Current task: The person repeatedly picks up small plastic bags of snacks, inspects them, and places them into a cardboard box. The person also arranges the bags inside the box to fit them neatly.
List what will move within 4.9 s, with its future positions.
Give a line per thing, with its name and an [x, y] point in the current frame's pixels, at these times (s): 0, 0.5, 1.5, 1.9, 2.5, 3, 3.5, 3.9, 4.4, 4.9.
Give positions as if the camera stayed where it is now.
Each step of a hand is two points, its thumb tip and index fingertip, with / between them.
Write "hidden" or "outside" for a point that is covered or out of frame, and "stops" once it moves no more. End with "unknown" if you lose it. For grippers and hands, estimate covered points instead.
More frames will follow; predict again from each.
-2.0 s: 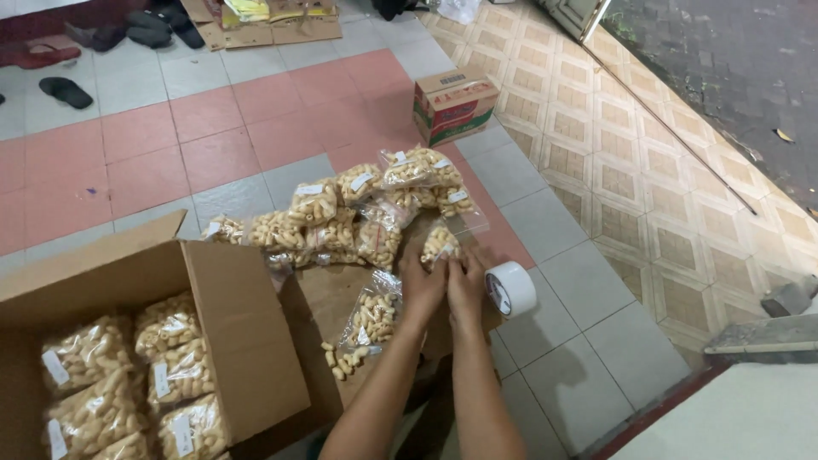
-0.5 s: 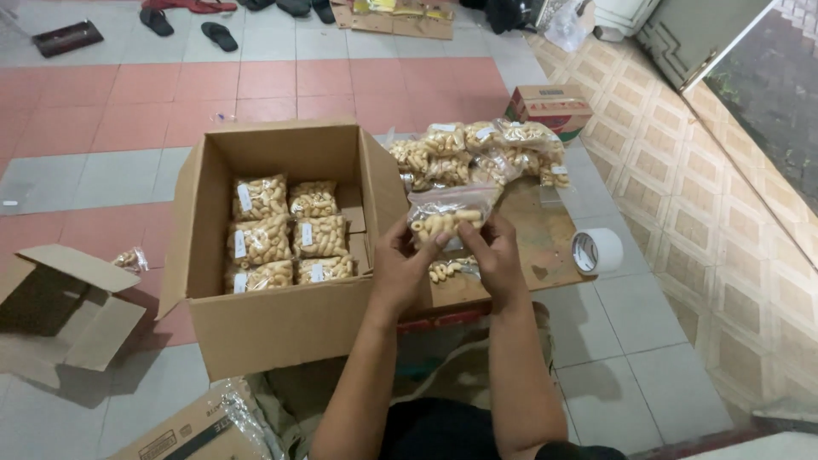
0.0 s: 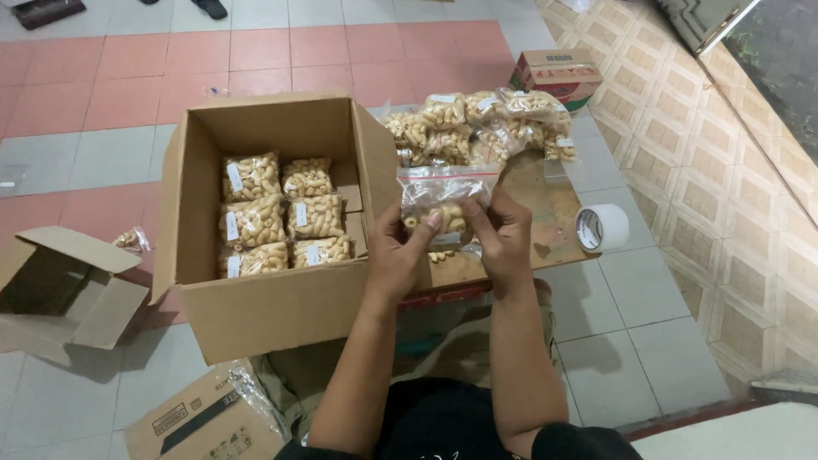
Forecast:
clear zip bag of tube snacks with white label: [444, 211] [437, 216] [439, 236] [441, 242] [431, 219] [433, 221] [446, 202] [436, 221] [438, 209] [443, 204]
left hand: [445, 217]/[439, 203] [448, 219]/[440, 215] [421, 209]/[419, 204] [416, 214]/[416, 206] [442, 224]/[429, 213] [446, 219]/[441, 210] [456, 239]/[428, 199] [452, 244]/[402, 173] [431, 229]/[389, 180] [446, 235]/[417, 193]
right hand: [462, 200]/[459, 216] [465, 204]/[456, 227] [459, 204]/[451, 212] [454, 220]/[449, 214] [440, 220]/[440, 223] [437, 216]/[438, 213] [471, 195]/[503, 168] [443, 221]/[438, 206] [449, 236]/[453, 181] [442, 228]/[454, 191]

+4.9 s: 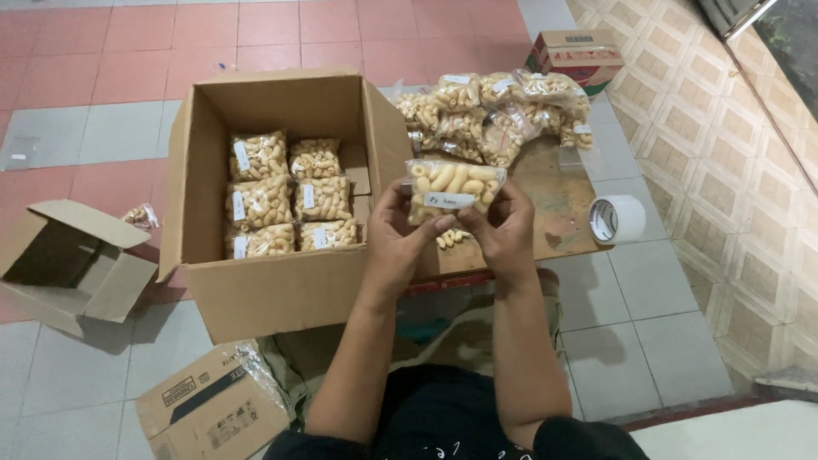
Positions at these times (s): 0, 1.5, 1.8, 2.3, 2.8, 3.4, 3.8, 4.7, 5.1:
clear zip bag of tube snacks with white label: [454, 189] [448, 203] [432, 191] stops
left hand: [457, 221]/[427, 177] [459, 227]/[429, 187] [440, 205]/[414, 171] [449, 222]/[419, 176] [442, 216]/[420, 174] [444, 213]/[421, 182] [442, 213]/[417, 185] [446, 216]/[413, 206] [441, 214]/[408, 193]
right hand: [453, 214]/[466, 176] [486, 183]/[475, 171] [443, 219]/[455, 169] [454, 199]/[463, 161] [447, 212]/[467, 165] [448, 202]/[455, 165] stops

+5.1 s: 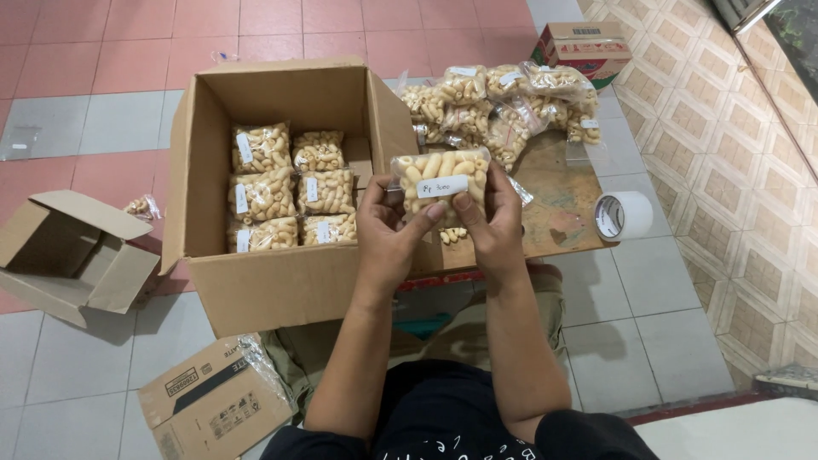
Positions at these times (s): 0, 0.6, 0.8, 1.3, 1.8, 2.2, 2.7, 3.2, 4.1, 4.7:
clear zip bag of tube snacks with white label: [442, 180] [444, 176] [446, 177] [441, 176] [421, 169] [377, 163] [313, 169] [324, 222] [323, 229] [323, 229]
left hand: [446, 208]/[413, 186] [446, 207]/[416, 190] [448, 207]/[417, 184] [441, 210]/[411, 189] [409, 207]/[381, 182] [308, 172]/[297, 161] [252, 167]/[258, 161] [276, 198]/[282, 190] [280, 200]/[282, 193] [282, 205]/[289, 214]
right hand: [457, 195]/[461, 160] [453, 198]/[455, 172] [457, 196]/[460, 173] [455, 194]/[461, 165] [433, 183]/[442, 159] [389, 162]/[399, 148] [314, 163]/[314, 143] [316, 207]/[316, 192] [343, 208]/[316, 196] [330, 211]/[315, 196]

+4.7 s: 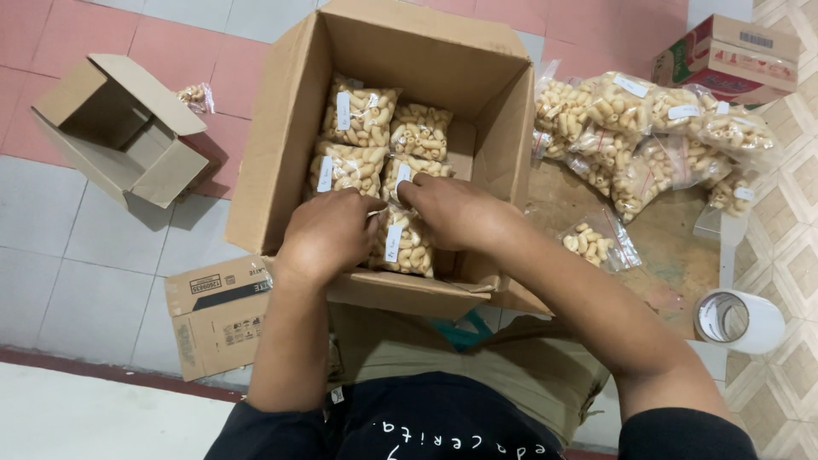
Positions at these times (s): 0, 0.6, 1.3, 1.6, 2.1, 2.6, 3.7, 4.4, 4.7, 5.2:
clear zip bag of tube snacks with white label: [645, 176] [645, 176] [645, 176] [645, 176] [645, 176] [645, 176] [645, 173] [634, 192] [638, 215] [628, 247]
left hand: [378, 219]/[378, 221] [378, 221]/[377, 222] [379, 219]/[378, 214] [387, 217]/[378, 198] [394, 196]/[402, 174] [583, 269]/[625, 237] [674, 222]/[633, 182] [678, 228]/[650, 204] [673, 245]/[661, 238] [683, 268]/[657, 253]
right hand: [423, 231]/[411, 205] [415, 235]/[409, 218] [413, 238]/[415, 232] [401, 211]/[405, 204] [418, 178]/[420, 172] [596, 221]/[598, 216] [656, 219]/[676, 192] [652, 234]/[678, 206] [663, 243]/[670, 229] [638, 289]/[659, 249]

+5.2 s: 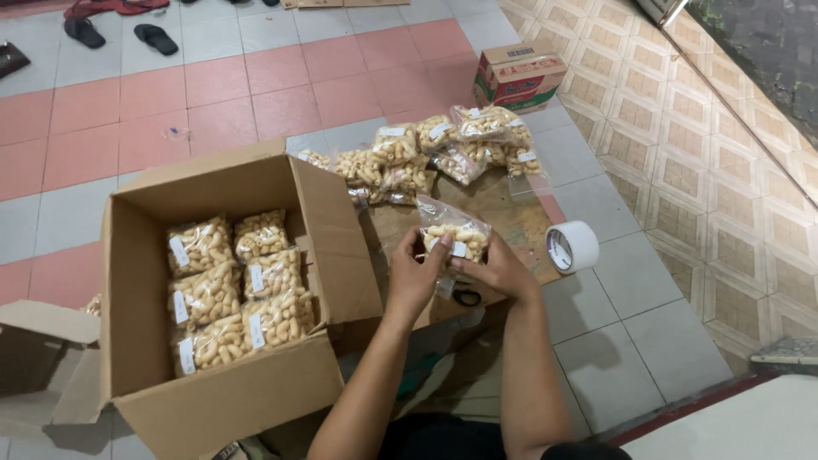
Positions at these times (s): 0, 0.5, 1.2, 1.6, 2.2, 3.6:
clear zip bag of tube snacks with white label: [454, 239] [405, 270] [381, 291] [384, 302] [380, 300] [399, 316]
left hand: [448, 235]/[439, 234] [391, 286]/[384, 267] [367, 318]/[360, 302] [379, 318]/[373, 326] [371, 325]/[371, 324] [364, 333]/[339, 297]
right hand: [450, 266]/[450, 230] [420, 277]/[406, 265] [396, 293]/[387, 308] [390, 304]/[386, 309] [378, 317]/[378, 306] [403, 295]/[402, 294]

